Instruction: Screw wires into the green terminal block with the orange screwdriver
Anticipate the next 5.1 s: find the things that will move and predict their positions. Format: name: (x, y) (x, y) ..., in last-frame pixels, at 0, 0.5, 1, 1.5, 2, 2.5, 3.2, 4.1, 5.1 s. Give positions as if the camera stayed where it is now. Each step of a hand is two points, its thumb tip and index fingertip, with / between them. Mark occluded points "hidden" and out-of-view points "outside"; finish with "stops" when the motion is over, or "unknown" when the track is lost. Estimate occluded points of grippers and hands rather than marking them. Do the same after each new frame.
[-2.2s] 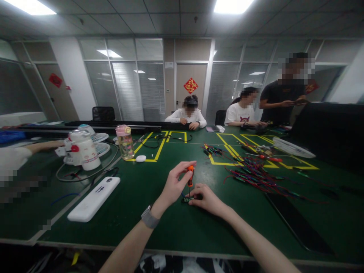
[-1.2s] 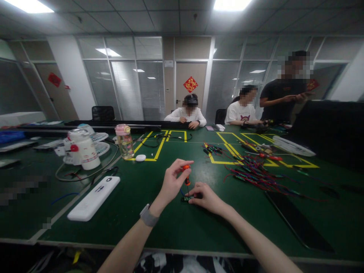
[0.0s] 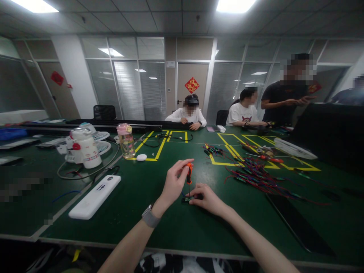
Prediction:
left hand: (189, 167)/(194, 161) (192, 171)/(196, 165) (192, 171)/(195, 167) (195, 173)/(199, 166) (195, 173)/(198, 167) (194, 172)/(199, 167) (191, 169)/(198, 163) (192, 171)/(197, 168) (192, 170)/(197, 165)

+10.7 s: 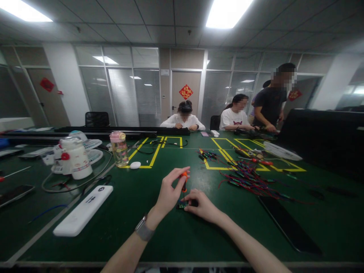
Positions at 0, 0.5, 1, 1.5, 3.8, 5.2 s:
right hand: (186, 209)/(181, 204) (185, 209)/(181, 205) (184, 208)/(181, 206) (184, 209)/(181, 205) (189, 194)/(185, 168) (182, 210)/(177, 207)

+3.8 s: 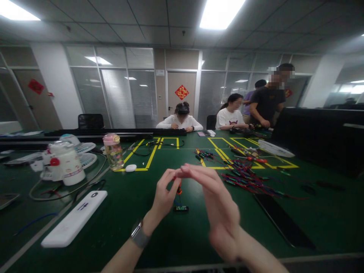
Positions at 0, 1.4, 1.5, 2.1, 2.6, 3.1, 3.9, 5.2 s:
right hand: (184, 197)/(180, 170) (179, 212)/(174, 210) (180, 212)/(173, 209) (181, 213)/(171, 202) (181, 213)/(171, 202) (181, 213)/(171, 200) (183, 212)/(181, 211) (182, 212)/(182, 211)

